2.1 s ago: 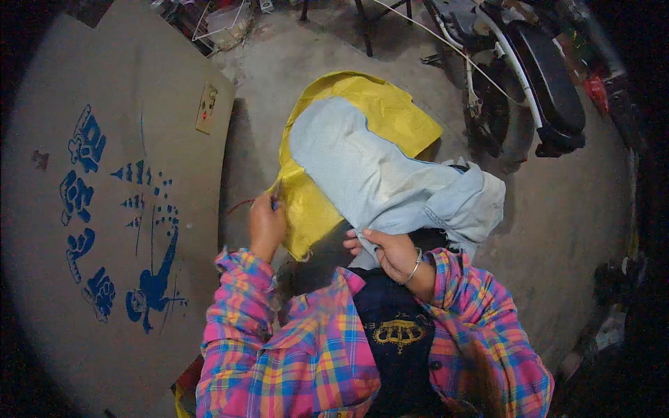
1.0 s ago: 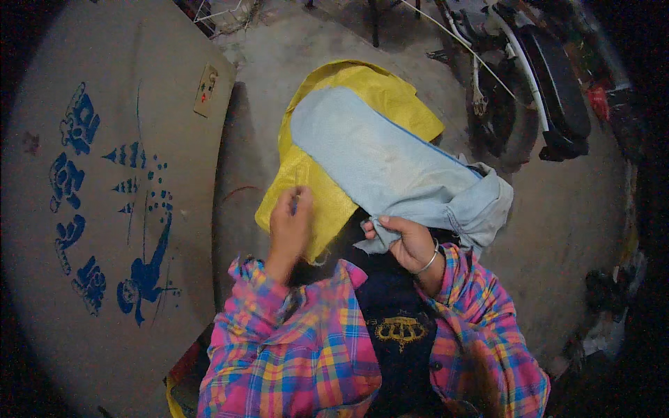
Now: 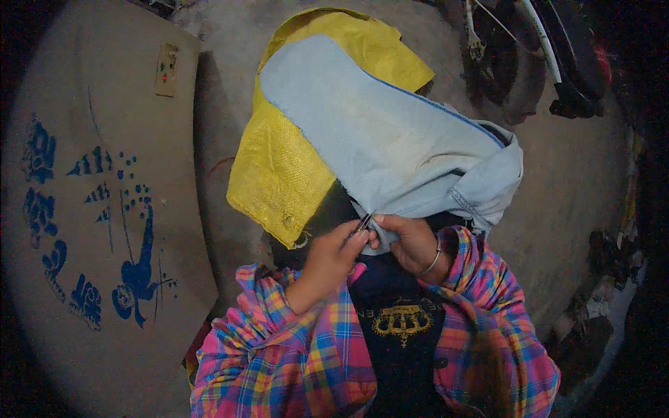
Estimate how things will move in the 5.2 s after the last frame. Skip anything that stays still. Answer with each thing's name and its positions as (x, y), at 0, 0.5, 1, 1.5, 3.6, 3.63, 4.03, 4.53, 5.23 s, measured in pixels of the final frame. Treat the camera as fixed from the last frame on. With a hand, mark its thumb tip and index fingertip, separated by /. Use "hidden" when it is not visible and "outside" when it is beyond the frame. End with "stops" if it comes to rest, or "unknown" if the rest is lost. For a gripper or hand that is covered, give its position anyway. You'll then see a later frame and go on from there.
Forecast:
light blue denim fabric: (395, 141) (393, 140) (392, 139) (390, 139) (388, 137) (389, 137) (393, 139) (400, 141) (447, 104)
small thread snips: (362, 225) (365, 225) (367, 226) (369, 228) (372, 227) (372, 227) (319, 240) (358, 200) (347, 137)
left hand: (364, 234)/(368, 227) (367, 235)/(372, 226) (365, 238)/(365, 228) (366, 241)/(366, 234) (373, 238)/(372, 232) (373, 238)/(373, 232) (336, 250)/(331, 237) (373, 213)/(362, 208) (392, 155)/(380, 137)
right hand: (379, 219)/(372, 223) (380, 224)/(372, 224) (381, 225)/(374, 222) (381, 224)/(376, 226) (387, 234)/(380, 233) (387, 234)/(380, 233) (393, 233)/(384, 222) (495, 103)/(488, 94) (552, 87)/(539, 64)

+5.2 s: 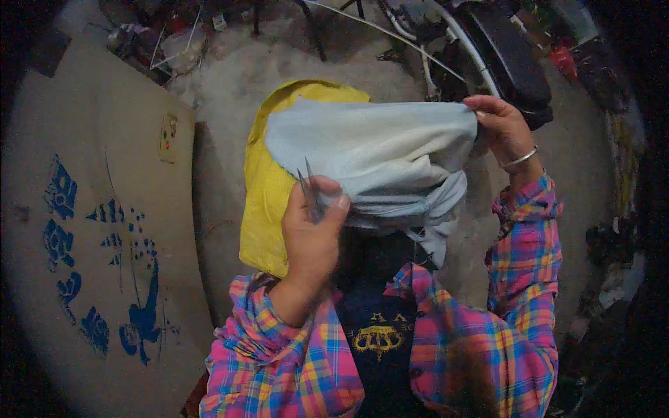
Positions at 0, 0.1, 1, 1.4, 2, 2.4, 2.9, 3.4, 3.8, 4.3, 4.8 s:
light blue denim fabric: (385, 157) (410, 151) (466, 111) outside (443, 204) (439, 205) (428, 204) (424, 202) (424, 200) (437, 212) (427, 207)
small thread snips: (311, 193) (309, 171) (253, 61) hidden (319, 193) (334, 218) (335, 247) (382, 256) (384, 241) (324, 187) (341, 173)
left hand: (345, 202)/(335, 191) (344, 183)/(335, 168) (307, 83)/(310, 34) unknown
right hand: (480, 114)/(467, 98) (518, 112)/(506, 95) (585, 98)/(581, 76) unknown

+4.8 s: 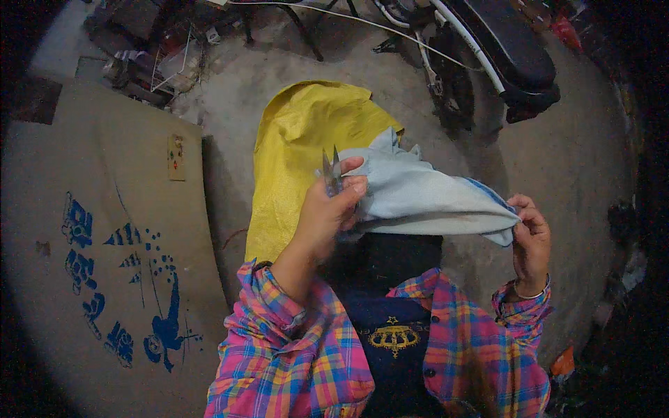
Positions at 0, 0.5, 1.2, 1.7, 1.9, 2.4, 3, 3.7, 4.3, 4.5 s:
light blue denim fabric: (418, 196) (421, 193) (392, 199) (391, 199) (394, 194) (386, 148) (436, 11) (396, 193) (397, 196) (399, 201)
small thread snips: (332, 172) (343, 163) (299, 236) (300, 239) (299, 237) (233, 150) hidden (288, 219) (292, 226) (301, 242)
left hand: (363, 187)/(359, 165) (375, 175)/(371, 159) (330, 243)/(324, 218) (323, 243)/(323, 228) (316, 239)/(317, 221) (263, 147)/(268, 137) outside (306, 207)/(314, 204) (311, 215)/(316, 211) (315, 229)/(320, 224)
right hand: (518, 227)/(517, 223) (512, 235)/(516, 229) (481, 231)/(484, 217) (479, 227)/(474, 210) (482, 217)/(478, 202) (514, 118)/(519, 109) unknown

